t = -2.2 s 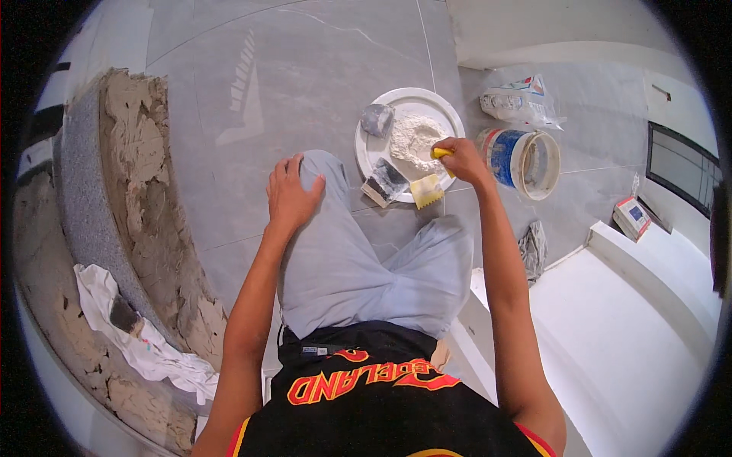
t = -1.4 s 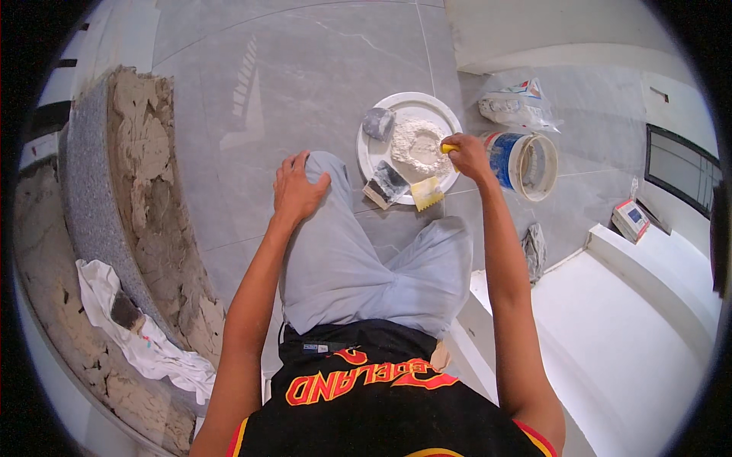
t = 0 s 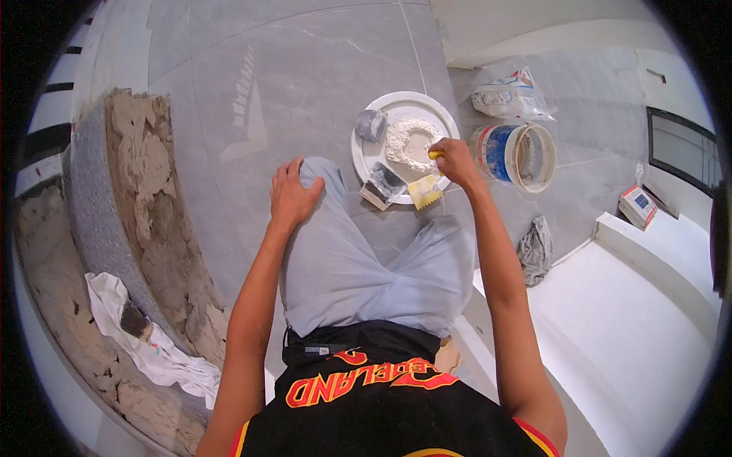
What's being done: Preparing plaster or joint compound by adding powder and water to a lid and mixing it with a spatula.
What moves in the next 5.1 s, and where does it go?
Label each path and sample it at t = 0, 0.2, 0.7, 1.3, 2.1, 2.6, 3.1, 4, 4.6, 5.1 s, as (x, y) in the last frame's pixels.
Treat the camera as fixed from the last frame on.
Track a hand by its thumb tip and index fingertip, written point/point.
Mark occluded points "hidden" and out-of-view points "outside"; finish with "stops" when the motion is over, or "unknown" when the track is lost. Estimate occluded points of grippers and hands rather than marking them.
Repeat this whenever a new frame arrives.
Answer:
yellow sponge: (435, 154) (443, 149) (447, 153) (521, 158) stops
yellow notched plastic spreader: (424, 192) (424, 192) (424, 192) (424, 192) (435, 186) (429, 157) (440, 157) (454, 158) (448, 161) (455, 142)
translucent gray plastic scraper: (371, 125) (371, 125) (369, 126) (359, 126) (403, 154) (405, 156) (371, 118) stops
left hand: (317, 178)/(298, 156) (319, 177)/(299, 154) (363, 131)/(350, 110) (361, 126)/(347, 115) (389, 162)/(387, 153) (392, 165)/(390, 155) (364, 118)/(353, 107) (373, 188)/(355, 162) (369, 178)/(364, 181) (359, 160)/(361, 160)
right hand: (441, 155)/(431, 147) (446, 150)/(437, 143) (449, 156)/(445, 145) (528, 153)/(544, 147) (429, 184)/(432, 182) (421, 160)/(419, 152) (440, 153)/(441, 154) (453, 154)/(457, 151) (447, 160)/(452, 156) (455, 141)/(459, 137)

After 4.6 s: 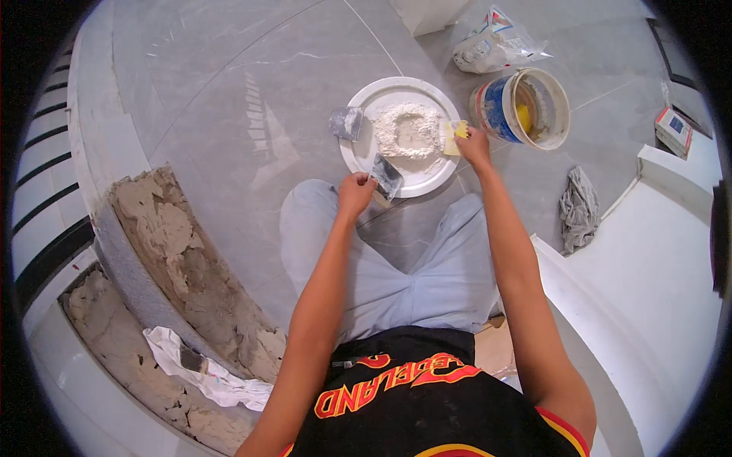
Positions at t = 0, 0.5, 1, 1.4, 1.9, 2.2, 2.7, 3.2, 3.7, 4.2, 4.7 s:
yellow notched plastic spreader: (453, 137) (452, 116) (431, 95) (413, 114) (380, 101) (400, 127) (453, 165) (459, 151) (447, 120) (415, 116) (390, 122)
wide metal scraper: (384, 179) (366, 180) (358, 176) (356, 173) (355, 172) (359, 164) (374, 165) stops
left hand: (375, 179)/(372, 182) (349, 170)/(354, 168) (345, 165)/(349, 166) (346, 165)/(351, 165) (347, 164)/(353, 165) (357, 160)/(354, 160) (364, 154)/(357, 154) stops
right hand: (456, 134)/(460, 128) (457, 112)/(460, 106) (441, 91)/(441, 86) (435, 112)/(425, 103) (400, 98)/(390, 94) (421, 128)/(410, 128) (456, 166)/(457, 162) (464, 150)/(468, 144) (457, 119)/(458, 112) (434, 116)/(426, 104) (408, 113)/(395, 109)

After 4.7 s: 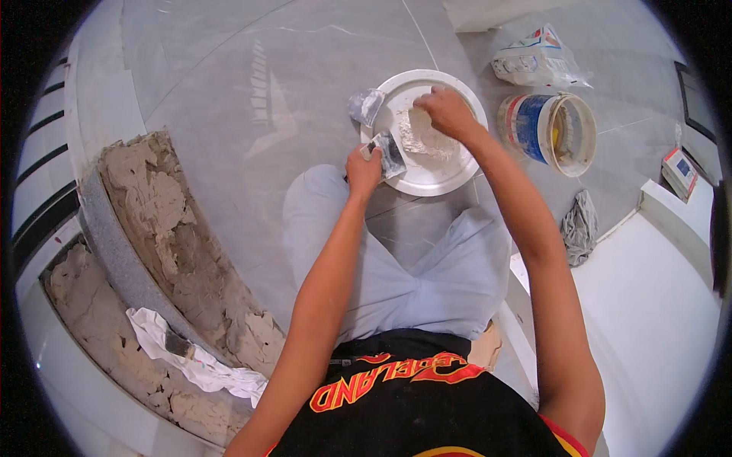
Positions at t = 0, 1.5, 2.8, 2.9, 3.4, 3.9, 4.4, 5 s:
yellow notched plastic spreader: (420, 117) (427, 129) (438, 138) (448, 138) (453, 142) (451, 121) (434, 122) (438, 125)
wide metal scraper: (388, 155) (386, 149) (390, 146) (385, 147) (392, 143) (410, 124) (410, 115) (395, 139)
left hand: (378, 145)/(373, 147) (378, 139)/(371, 138) (388, 136)/(379, 133) (380, 135)/(369, 133) (389, 130)/(380, 125) (411, 115)/(401, 112) (411, 104)/(403, 100) (395, 122)/(386, 120)
right hand: (433, 108)/(420, 101) (438, 134)/(428, 118) (440, 147)/(441, 139) (453, 144)/(457, 137) (450, 136)/(454, 134) (456, 126)/(449, 117) (444, 125)/(435, 120) (444, 126)/(434, 121)

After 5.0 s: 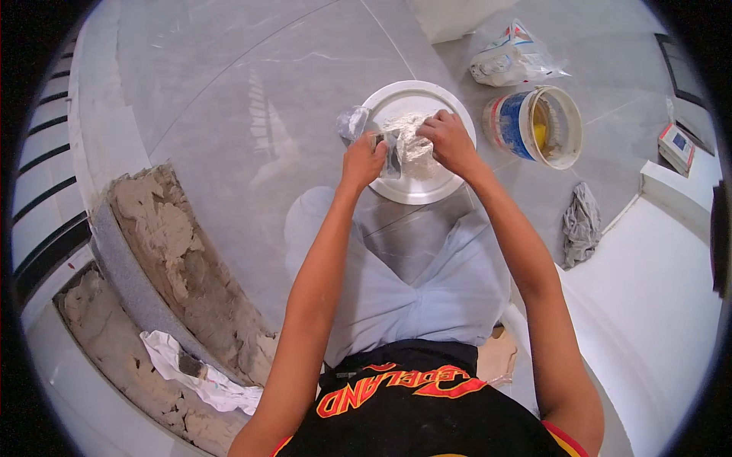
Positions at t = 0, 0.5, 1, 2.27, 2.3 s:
yellow notched plastic spreader: (426, 136) (423, 137) (425, 137) (475, 170) (475, 170)
wide metal scraper: (388, 154) (391, 136) (377, 174) (386, 164) (386, 164)
left hand: (385, 139)/(377, 137) (386, 122)/(380, 121) (369, 162)/(360, 159) (347, 201)/(314, 183) (355, 196)/(320, 179)
right hand: (432, 136)/(423, 133) (432, 137)/(422, 134) (429, 141)/(423, 138) (532, 129)/(536, 122) (532, 130)/(536, 122)

